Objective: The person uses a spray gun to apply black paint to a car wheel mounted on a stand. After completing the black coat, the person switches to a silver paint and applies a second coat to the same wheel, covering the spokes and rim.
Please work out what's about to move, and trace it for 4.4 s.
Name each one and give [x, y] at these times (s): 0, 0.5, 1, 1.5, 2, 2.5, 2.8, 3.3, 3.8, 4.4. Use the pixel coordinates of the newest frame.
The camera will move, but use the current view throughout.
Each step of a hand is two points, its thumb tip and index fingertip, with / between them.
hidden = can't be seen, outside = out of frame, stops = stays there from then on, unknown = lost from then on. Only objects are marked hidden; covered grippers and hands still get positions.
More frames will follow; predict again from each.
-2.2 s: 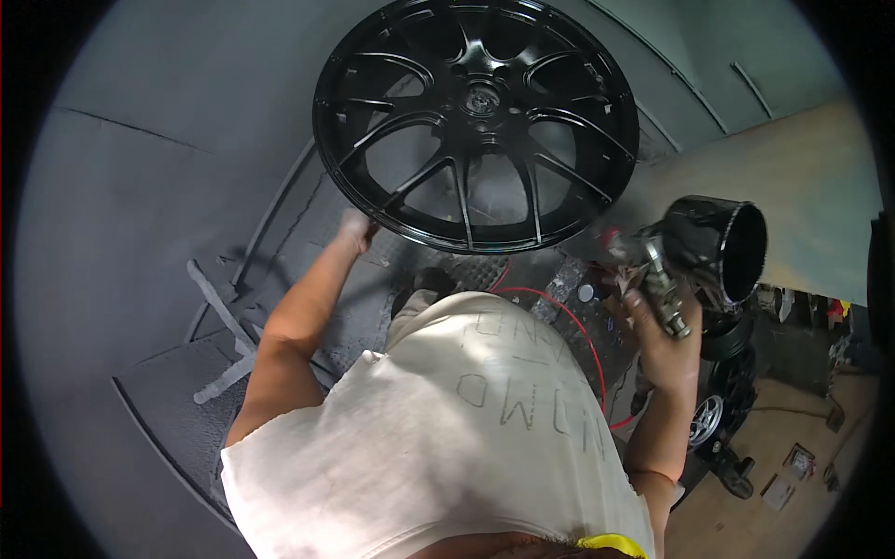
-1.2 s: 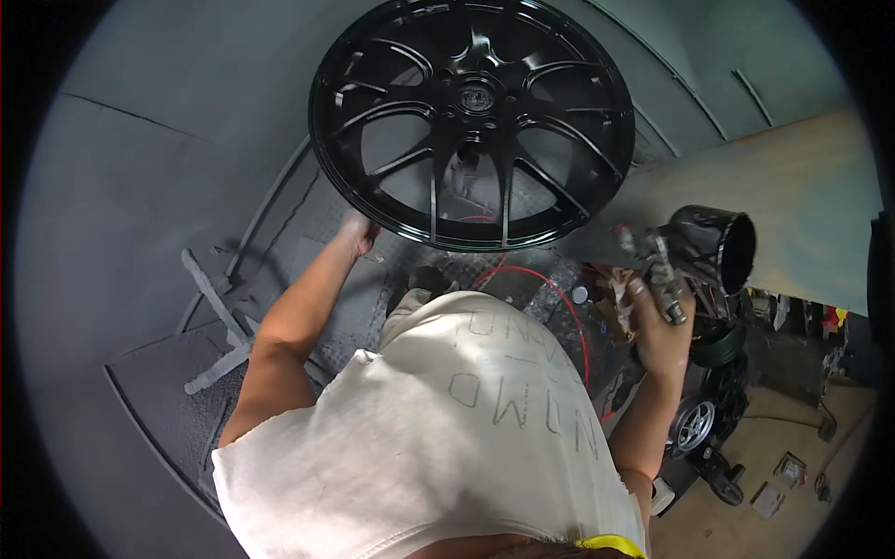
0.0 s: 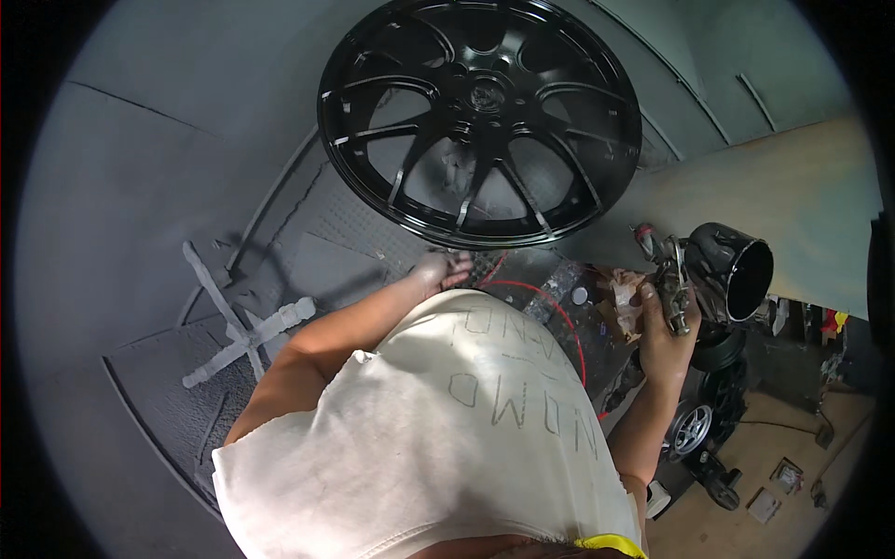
spray gun with black cup: [685, 271] [640, 278] [600, 279] [684, 244] [710, 244] [603, 171] [686, 129] [586, 78] [739, 188] [707, 219]
red air hose: [571, 324] [564, 320] [564, 325] [572, 319] [552, 313] [552, 295] [519, 295] [553, 258] [555, 326] [620, 339]
left hand: [453, 259]/[458, 250] [405, 225]/[414, 224] [460, 259]/[466, 251] [452, 258]/[457, 249] [451, 259]/[455, 251] [446, 257]/[449, 244] [439, 247]/[447, 242] [450, 231]/[459, 232] [431, 244]/[439, 245] [426, 282]/[431, 279]
right hand: [639, 291]/[649, 271] [602, 311]/[611, 289] [579, 318]/[584, 295] [659, 278]/[662, 265] [679, 281]/[682, 270] [571, 217]/[579, 193] [651, 150]/[652, 157] [551, 119]/[563, 94] [702, 206]/[703, 215] [680, 242]/[682, 241]

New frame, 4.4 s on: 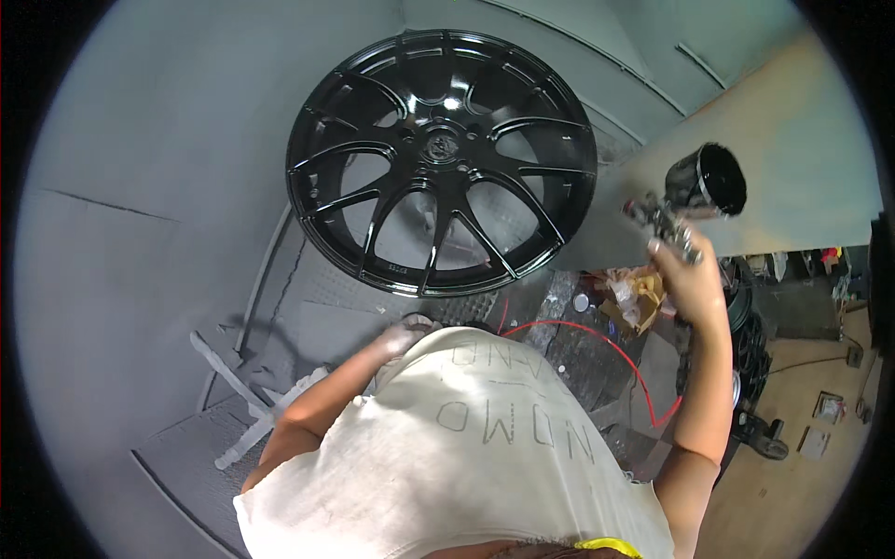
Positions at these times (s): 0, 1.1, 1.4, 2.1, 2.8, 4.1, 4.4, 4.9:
multi-spoke alloy car wheel: [441, 158] [537, 255] stops
spray gun with black cup: [674, 215] [552, 212] [655, 157] [487, 294] [602, 409] [686, 365] [707, 307] [685, 150]
red air hose: [615, 349] [609, 341] [630, 343] [567, 424] [557, 424] [649, 350] [648, 315] [580, 338]
left hand: [428, 331]/[433, 326] [444, 365]/[442, 366] [474, 417]/[471, 416] outside outside [651, 411]/[639, 410] [647, 373]/[634, 366] [613, 403]/[598, 399]
right hand: [652, 245]/[655, 242] [563, 298]/[538, 268] [664, 223]/[653, 193] [514, 403]/[488, 375] [600, 441]/[599, 419] [673, 361]/[673, 354] [694, 309]/[695, 302] [683, 168]/[684, 156]

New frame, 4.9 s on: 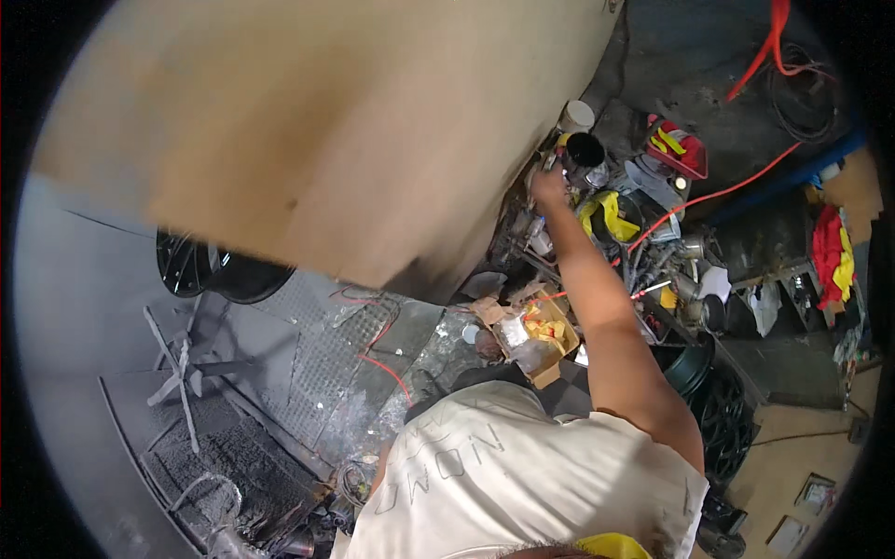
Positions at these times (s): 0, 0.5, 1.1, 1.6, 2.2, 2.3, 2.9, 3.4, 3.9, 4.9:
spray gun with black cup: [564, 154] [558, 129] [561, 132] [561, 130] [561, 130] [561, 130] [561, 130] [561, 130] [561, 130] hidden
spray gun with silver cup: [590, 179] [590, 179] [590, 179] [554, 180] [537, 256] [498, 286] [294, 427] [304, 446] [297, 468] [292, 362]
red air hose: [380, 366] [408, 383] [414, 367] [397, 374] [371, 422] [372, 438] [353, 488] [359, 490] [366, 497] [269, 351]
left hand: [406, 443]/[398, 434] [423, 443]/[415, 439] [420, 439]/[413, 434] [422, 427]/[413, 418] [449, 429]/[448, 419] [450, 449]/[452, 438] [386, 488]/[399, 486] [390, 501]/[409, 498] [421, 523]/[431, 498] [301, 403]/[291, 385]
right hand: [538, 175]/[546, 161] [540, 138]/[550, 137] [538, 178]/[563, 166] [551, 201]/[559, 198] [503, 275]/[511, 258] [471, 312]/[476, 295] [298, 436]/[296, 425] [317, 455]/[312, 445] [323, 477]/[311, 468] [320, 394]/[308, 366]

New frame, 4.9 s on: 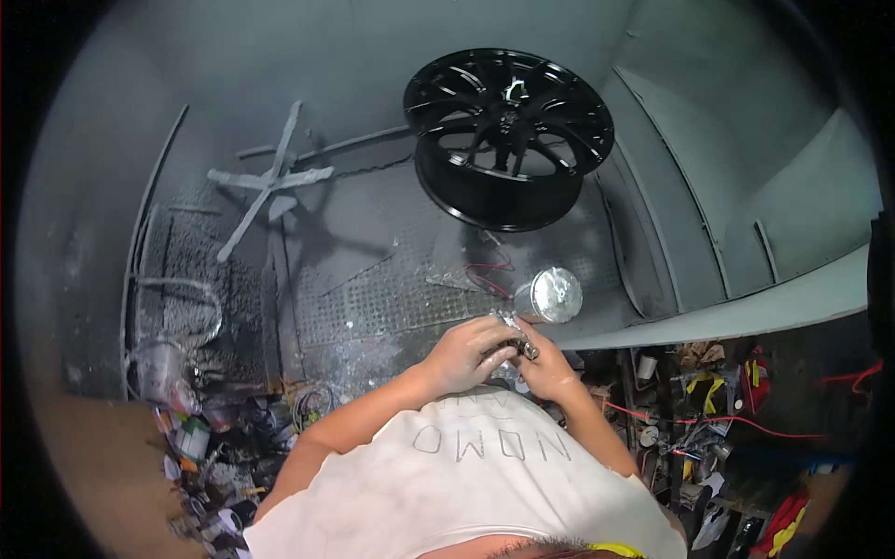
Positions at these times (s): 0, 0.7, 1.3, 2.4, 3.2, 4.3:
multi-spoke alloy car wheel: [506, 137] [506, 137] [506, 137] [517, 152] [496, 106] [511, 116]
spray gun with silver cup: [529, 316] [540, 310] [499, 304] [694, 357] [712, 369] [701, 393]
red air hose: [489, 279] [488, 249] [446, 273] [459, 284] [471, 328] [478, 334]
left hand: [511, 356]/[520, 336] [519, 309]/[528, 307] [476, 292]/[479, 290] [430, 116]/[436, 121] [478, 309]/[478, 315] [466, 261]/[469, 275]
right hand: [510, 357]/[512, 323] [503, 324]/[515, 316] [475, 323]/[492, 306] [650, 333]/[655, 333] [669, 356]/[686, 355] [662, 376]/[699, 371]

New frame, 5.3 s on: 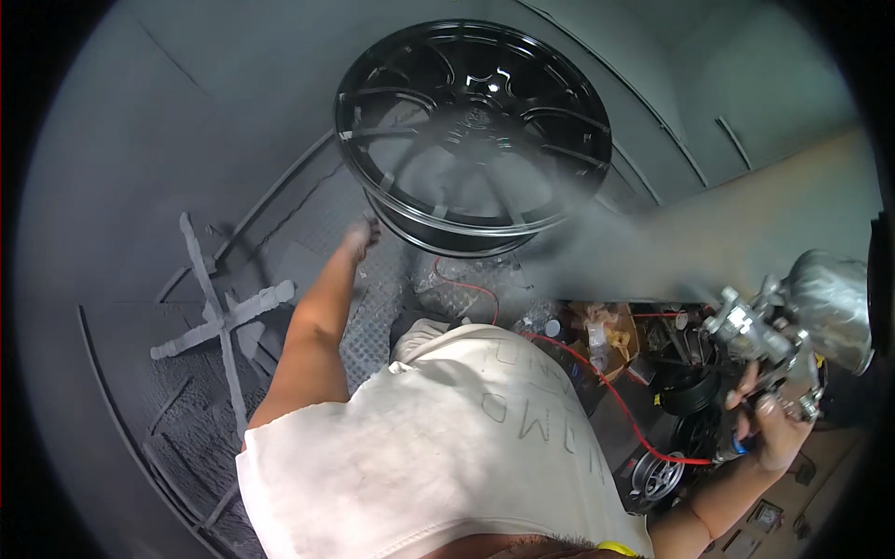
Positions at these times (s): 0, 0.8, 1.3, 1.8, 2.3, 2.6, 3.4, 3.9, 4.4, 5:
multi-spoke alloy car wheel: [473, 134] [473, 129] [471, 129] [475, 130] [473, 129] [471, 126] [466, 127] [457, 123] [454, 120] [463, 115]
spray gun with silver cup: [783, 342] [807, 321] [813, 323] [818, 313] [743, 321] [711, 148] [740, 10] [755, 55] [760, 92] [734, 140]
red air hose: [608, 386] [610, 356] [594, 382] [604, 374] [590, 378] [561, 350] [599, 302] [608, 330] [631, 308] [646, 286]
left hand: [367, 215]/[381, 223] [460, 255]/[465, 260] [467, 258]/[472, 263] [419, 248]/[423, 252] [454, 252]/[463, 255] [505, 280]/[510, 281] [469, 256]/[472, 261] [470, 252]/[474, 255] [470, 249]/[472, 251] [484, 271]/[487, 271]
right hand: [768, 398]/[777, 331] [795, 377]/[803, 328] [796, 372]/[800, 339] [795, 359]/[799, 339] [729, 380]/[729, 315] [719, 230]/[712, 183] [723, 26]/[726, 46] [740, 75]/[745, 89] [750, 119]/[754, 130] [734, 180]/[734, 174]

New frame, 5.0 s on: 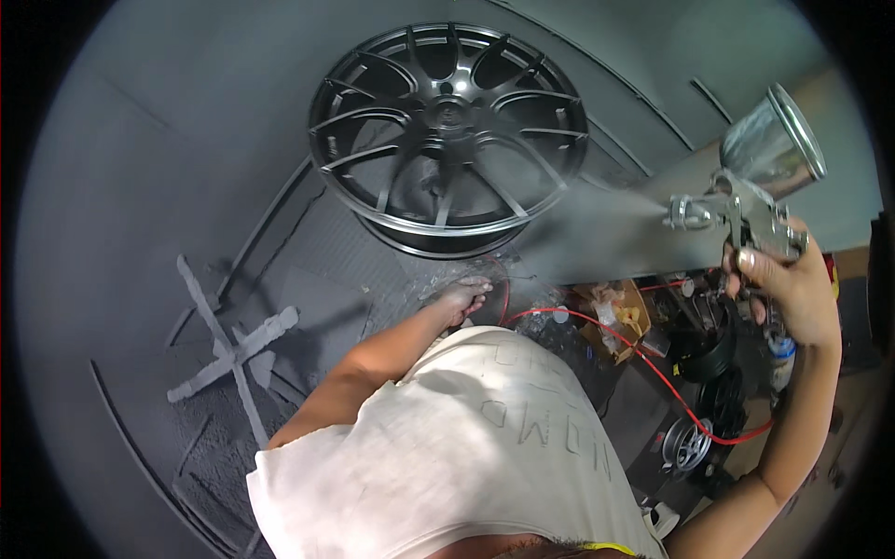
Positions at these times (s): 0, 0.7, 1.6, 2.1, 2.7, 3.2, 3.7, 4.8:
spray gun with silver cup: [748, 203] [749, 81] [773, 119] [777, 156] [781, 193] [793, 243] [750, 353] [731, 387]
red air hose: [640, 355] [590, 354] [608, 365] [608, 363] [618, 369] [610, 370] [622, 405] [645, 425]
left hand: [485, 284]/[488, 283] [394, 256]/[405, 261] [508, 304]/[511, 308] [470, 262]/[478, 269] [471, 262]/[477, 268] [423, 260]/[429, 262] [436, 256]/[454, 255] [390, 242]/[405, 250]
right hand: [741, 254]/[743, 236] [741, 122]/[730, 126] [771, 174]/[756, 179] [773, 207]/[763, 202] [774, 253]/[769, 227] [774, 285]/[767, 276] [736, 385]/[745, 345] [712, 407]/[712, 393]

